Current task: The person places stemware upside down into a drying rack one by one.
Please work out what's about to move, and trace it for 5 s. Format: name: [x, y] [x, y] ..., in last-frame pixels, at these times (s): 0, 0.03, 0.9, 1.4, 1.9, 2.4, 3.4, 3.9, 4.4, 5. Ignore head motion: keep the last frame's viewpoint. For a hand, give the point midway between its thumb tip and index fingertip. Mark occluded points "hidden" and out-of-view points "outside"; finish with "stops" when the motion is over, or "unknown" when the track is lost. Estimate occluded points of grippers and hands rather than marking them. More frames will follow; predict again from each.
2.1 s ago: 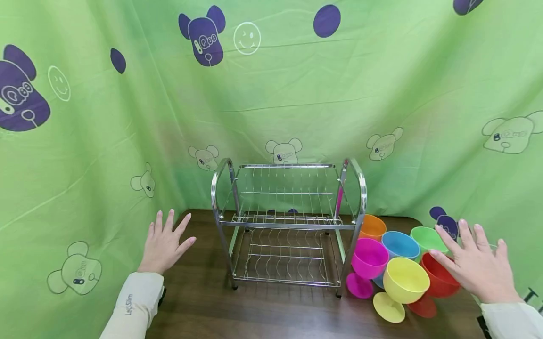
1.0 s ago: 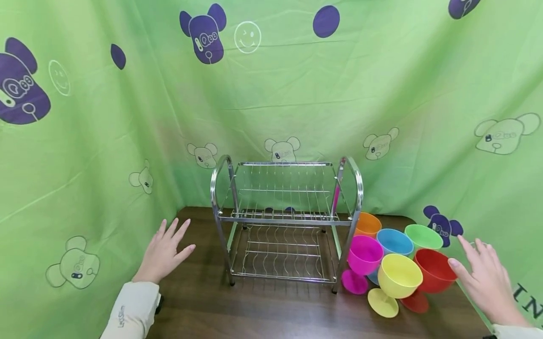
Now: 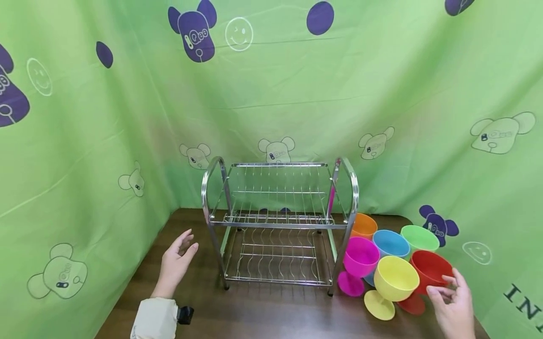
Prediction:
yellow plastic goblet: [394, 283] [394, 283] [394, 283] [394, 283] [392, 282] [393, 282] [378, 285] [350, 282] [320, 277] [301, 274]
left hand: [209, 237] [210, 237] [219, 242] [237, 263] [263, 273] [282, 269] [302, 264] [313, 263] [322, 272] [312, 272]
right hand: [457, 275] [455, 276] [423, 290] [409, 290] [402, 282] [403, 282] [394, 288] [368, 285] [338, 280] [317, 273]

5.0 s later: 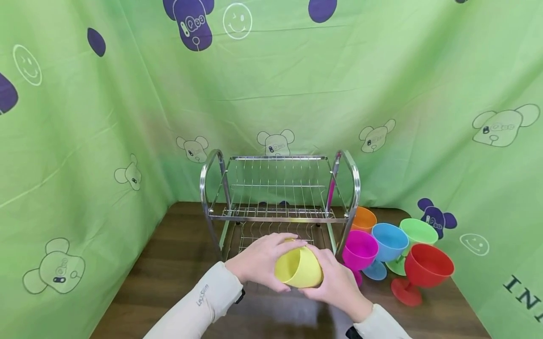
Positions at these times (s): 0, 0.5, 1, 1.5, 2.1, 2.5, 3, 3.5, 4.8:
yellow plastic goblet: [301, 268] [301, 267] [305, 251] [312, 247] [318, 236] [313, 221] [285, 190] [263, 177] [241, 173]
left hand: [312, 267] [305, 270] [295, 256] [300, 253] [304, 242] [260, 223] [212, 217] [226, 223] [229, 234]
right hand: [317, 268] [316, 268] [330, 269] [327, 251] [332, 234] [330, 219] [302, 189] [279, 174] [257, 170]

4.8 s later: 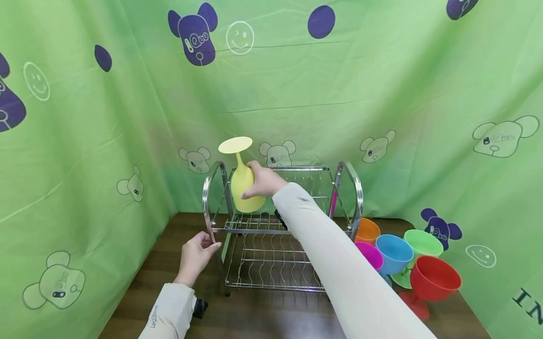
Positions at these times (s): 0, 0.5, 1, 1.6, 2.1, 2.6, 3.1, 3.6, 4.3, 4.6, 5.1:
yellow plastic goblet: [243, 184] [244, 194] [249, 193] stops
magenta plastic goblet: [370, 255] [370, 255] [370, 255] [370, 255] [370, 255] [370, 255] [370, 255] [370, 255] [372, 270] [371, 269] [377, 272]
left hand: [231, 244] [232, 245] [232, 245] [231, 245] [229, 247] [269, 256] [290, 257] [306, 265] [335, 268] [336, 269] [342, 269]
right hand: [260, 180] [259, 191] [265, 185] [291, 210] [363, 242] [409, 261] [407, 273] [395, 281] [378, 271] [375, 270] [385, 274]

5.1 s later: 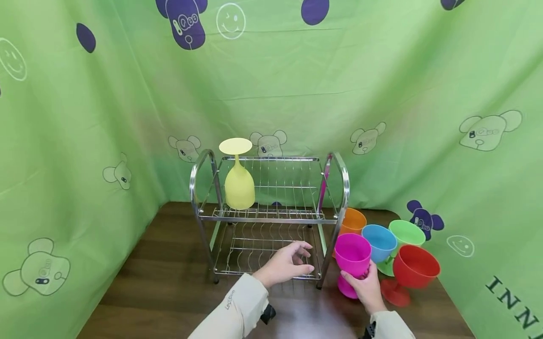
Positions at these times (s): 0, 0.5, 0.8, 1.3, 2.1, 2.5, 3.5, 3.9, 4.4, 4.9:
magenta plastic goblet: [352, 259] [352, 266] [341, 266] [326, 266] [305, 262] [300, 260] [309, 251] [308, 244] [303, 226] [297, 196]
left hand: [327, 258] [341, 259] [342, 261] [326, 261] [309, 264] [298, 262] [294, 256] [301, 250] [263, 232] [211, 219]
right hand: [369, 263] [369, 270] [361, 272] [347, 269] [325, 263] [319, 261] [324, 253] [325, 244] [320, 225] [315, 195]

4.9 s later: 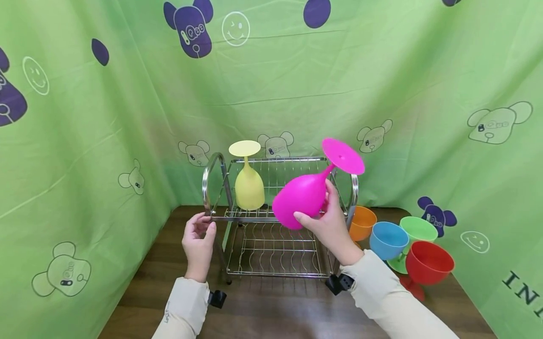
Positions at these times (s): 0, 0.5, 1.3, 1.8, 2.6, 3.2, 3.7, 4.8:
magenta plastic goblet: [306, 195] [300, 178] [291, 171] [284, 172] [280, 183] stops
left hand: [223, 219] [224, 221] [232, 228] [232, 230] [232, 230] [231, 231] [231, 228] [274, 249]
right hand: [324, 193] [317, 177] [306, 167] [298, 168] [296, 178] [298, 176] [305, 179] [327, 236]

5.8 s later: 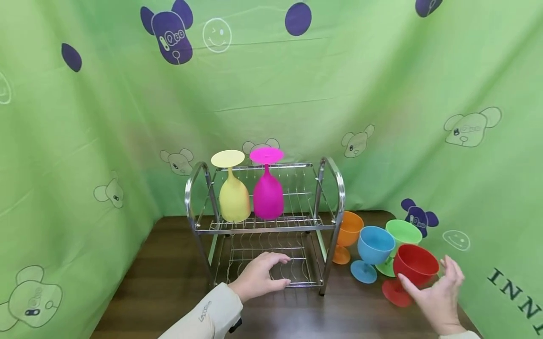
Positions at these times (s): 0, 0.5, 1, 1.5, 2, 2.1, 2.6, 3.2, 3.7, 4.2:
red plastic goblet: [412, 270] [412, 270] [413, 269] [418, 270] [420, 273] [415, 272] [359, 275] [318, 276] [296, 273] [291, 262]
left hand: [304, 271] [341, 270] [365, 274] [368, 268] [367, 266] [365, 265] [340, 256] [320, 273] [294, 275] [281, 270]
right hand: [436, 262] [453, 277] [434, 274] [424, 266] [415, 266] [408, 264] [369, 271] [326, 274] [305, 273] [307, 271]

